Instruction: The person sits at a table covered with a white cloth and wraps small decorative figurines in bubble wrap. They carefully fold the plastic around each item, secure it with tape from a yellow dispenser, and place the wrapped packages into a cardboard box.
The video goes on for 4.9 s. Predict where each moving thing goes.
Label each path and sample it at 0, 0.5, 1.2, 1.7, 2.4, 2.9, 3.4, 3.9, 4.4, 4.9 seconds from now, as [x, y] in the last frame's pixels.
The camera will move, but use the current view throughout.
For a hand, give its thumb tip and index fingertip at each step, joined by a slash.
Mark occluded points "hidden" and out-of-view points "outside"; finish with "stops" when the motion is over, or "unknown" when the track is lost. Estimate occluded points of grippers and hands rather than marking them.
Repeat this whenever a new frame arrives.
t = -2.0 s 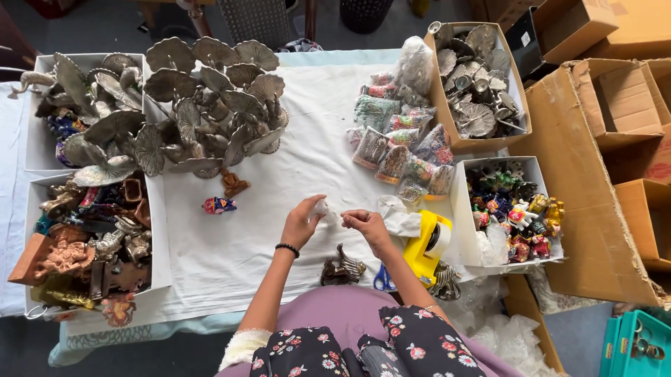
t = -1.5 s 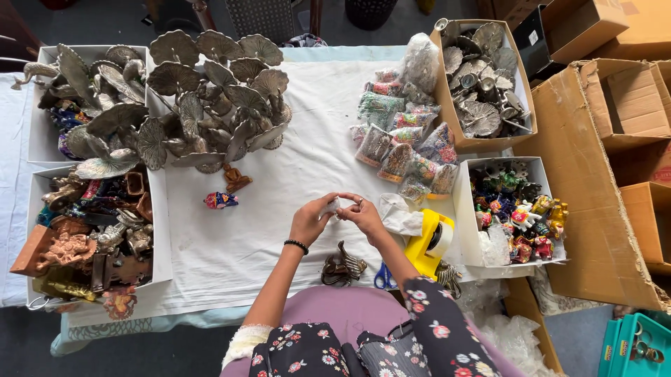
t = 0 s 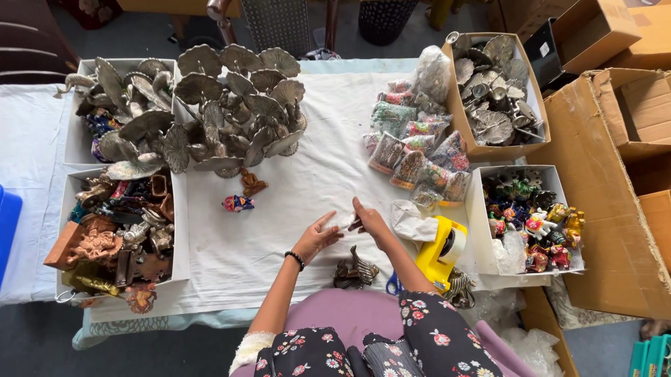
bubble-wrapped figurine with orange base: [347, 222] [322, 225] [324, 220] [321, 209] [348, 199] [328, 201] [319, 204] [333, 216] [338, 226] [330, 217]
small white cloth: [412, 221] [410, 217] [317, 200] [325, 199] [361, 194] [333, 193] [319, 195] [340, 220] [347, 232] [330, 206]
left hand: [334, 223]/[333, 210] [313, 218]/[333, 214] [313, 205]/[334, 206] [306, 198]/[332, 193] [337, 188]/[357, 209] [320, 194]/[338, 198] [308, 198]/[326, 196] [316, 198]/[335, 207] [326, 198]/[344, 215] [323, 208]/[335, 209]
right hand: [354, 200]/[352, 222] [391, 232]/[403, 207] [326, 207]/[323, 188] [330, 222]/[328, 197] [354, 191]/[350, 175] [333, 199]/[328, 183] [321, 210]/[307, 201] [337, 182]/[330, 176] [336, 193]/[329, 182] [333, 208]/[335, 201]

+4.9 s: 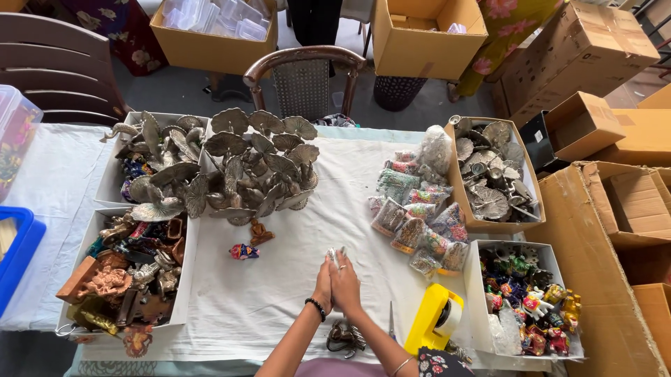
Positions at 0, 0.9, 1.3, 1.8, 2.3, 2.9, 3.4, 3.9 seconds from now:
bubble-wrapped figurine with orange base: [334, 268] [343, 270] [344, 265] [336, 270] [336, 279] [331, 277] [331, 278] [337, 282]
small white cloth: [335, 258] [339, 295] [339, 297] [336, 293] [338, 284] [334, 266] [335, 268] [340, 272]
left hand: [329, 259]/[340, 261] [336, 267]/[343, 269] [335, 264]/[332, 259] [330, 260]/[339, 259] [330, 268]/[351, 272] [326, 264]/[338, 267] [326, 271]/[340, 273] [332, 280]/[340, 280]
right hand: [339, 260]/[340, 253] [353, 261]/[339, 258] [339, 266]/[341, 263] [339, 268]/[337, 255] [343, 261]/[339, 248] [335, 269]/[333, 254] [330, 274]/[329, 262] [338, 282]/[334, 263]

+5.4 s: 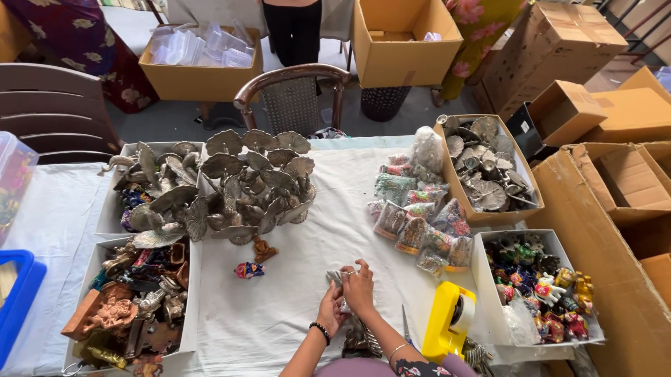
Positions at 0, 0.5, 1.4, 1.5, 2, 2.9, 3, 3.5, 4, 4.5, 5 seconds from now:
bubble-wrapped figurine with orange base: [340, 294] [332, 292] [349, 285] [348, 285] [348, 284] [339, 261] [340, 266] [341, 275] [344, 271] [346, 273] [345, 282]
small white cloth: [337, 279] [335, 282] [357, 271] [355, 271] [330, 279] [339, 251] [341, 256] [341, 260] [334, 267] [368, 251] [348, 263]
left hand: [330, 280]/[349, 283] [319, 281]/[344, 285] [339, 287]/[344, 280] [339, 287]/[344, 280] [335, 286]/[346, 288] [348, 284]/[333, 265] [343, 283]/[332, 266] [354, 289]/[333, 270] [351, 287]/[331, 269] [353, 284]/[338, 267] [353, 290]/[340, 280]
right hand: [341, 276]/[342, 272] [339, 296]/[332, 283] [352, 279]/[346, 264] [356, 274]/[350, 261] [340, 288]/[329, 279] [340, 266]/[338, 251] [340, 280]/[333, 265] [349, 280]/[341, 275] [344, 276]/[335, 267] [376, 270]/[364, 253] [355, 267]/[343, 260]

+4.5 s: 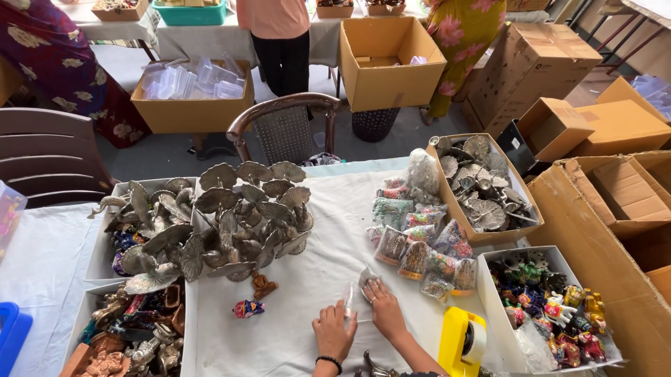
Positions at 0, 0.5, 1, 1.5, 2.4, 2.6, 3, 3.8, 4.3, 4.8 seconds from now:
bubble-wrapped figurine with orange base: [347, 307] [347, 316] [339, 315] [340, 308] [338, 313] [345, 311] [354, 314] [371, 239] [372, 231] [372, 230]
small white cloth: [368, 281] [348, 297] [347, 306] [333, 314] [340, 303] [357, 288] [383, 288] stops
left hand: [356, 317]/[338, 300] [355, 324]/[342, 314] [345, 321]/[344, 315] [342, 325]/[341, 316] [346, 327]/[331, 295] [350, 328]/[330, 297] [351, 320]/[340, 306] [358, 245]/[358, 239] [362, 241]/[354, 230] [352, 292]/[353, 286]
right hand: [377, 301]/[364, 284] [356, 301]/[343, 294] [353, 316]/[342, 303] [348, 320]/[336, 310] [351, 313]/[341, 300] [359, 300]/[354, 288] [390, 304]/[384, 287] [389, 308]/[387, 289] [388, 310]/[385, 289] [389, 299]/[385, 281]

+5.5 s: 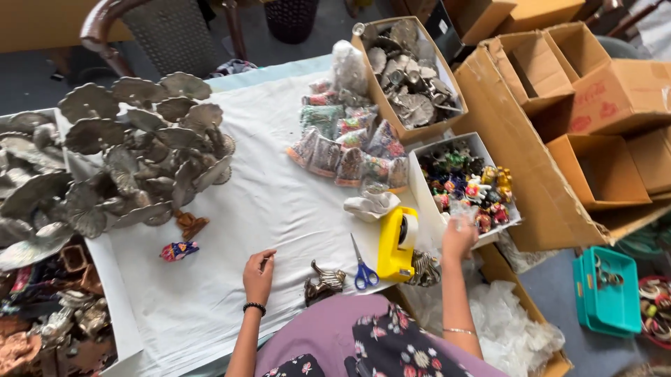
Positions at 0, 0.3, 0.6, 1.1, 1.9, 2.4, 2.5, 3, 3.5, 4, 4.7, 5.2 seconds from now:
clear bubble wrap sheet: [461, 215] [349, 185] [269, 248] [287, 223] [295, 243] [285, 235] [275, 241] [256, 224] [269, 226] [271, 235] stops
small brown Buddha figurine with red back: [190, 224] [190, 224] [190, 224] [190, 224] [190, 224] [190, 224] [190, 224] [190, 224] [190, 224] [190, 224] [188, 223] [214, 217]
left hand: [272, 256]/[275, 252] [273, 243]/[285, 229] [273, 242]/[273, 236] [263, 239]/[266, 238] [302, 263]/[302, 266] [282, 282]/[288, 267] [281, 277]/[278, 264] [289, 231]/[282, 219] [298, 237]/[279, 219] [285, 266]/[290, 258] [225, 210]/[192, 211] [227, 220]/[211, 211]
right hand: [452, 218]/[461, 214] [358, 240]/[361, 238] [327, 261]/[327, 264] [304, 226]/[304, 223] [307, 231]/[310, 219] [296, 220]/[301, 205] [293, 220]/[299, 200] [298, 230]/[283, 204] [331, 239]/[318, 234] [303, 248]/[298, 215] [304, 262]/[299, 216] [305, 263]/[301, 217]

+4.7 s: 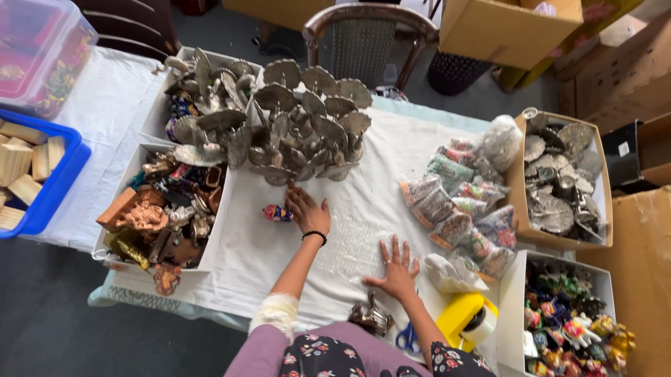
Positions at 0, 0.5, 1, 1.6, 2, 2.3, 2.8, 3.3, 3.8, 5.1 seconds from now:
clear bubble wrap sheet: [351, 243] [351, 243] [351, 243] [351, 243] [351, 243] [366, 249] [344, 240] stops
small brown Buddha figurine with red back: [295, 195] [315, 201] [367, 251] [370, 258] [368, 259] [368, 257] [361, 259] [360, 254] [360, 260] [368, 255]
left hand: [326, 201]/[302, 187] [322, 209]/[314, 195] [364, 250]/[364, 244] [372, 262]/[365, 250] [370, 263]/[358, 248] [368, 272]/[359, 252] [353, 277]/[357, 257] [349, 271]/[342, 263] [340, 268]/[337, 263] [329, 267]/[334, 251]
right hand: [362, 284]/[381, 242] [363, 285]/[382, 244] [361, 284]/[380, 243] [362, 285]/[380, 244] [363, 286]/[380, 245] [382, 279]/[408, 257] [367, 260]/[373, 245] [360, 278]/[351, 262] [361, 262]/[351, 254] [373, 267]/[361, 262]

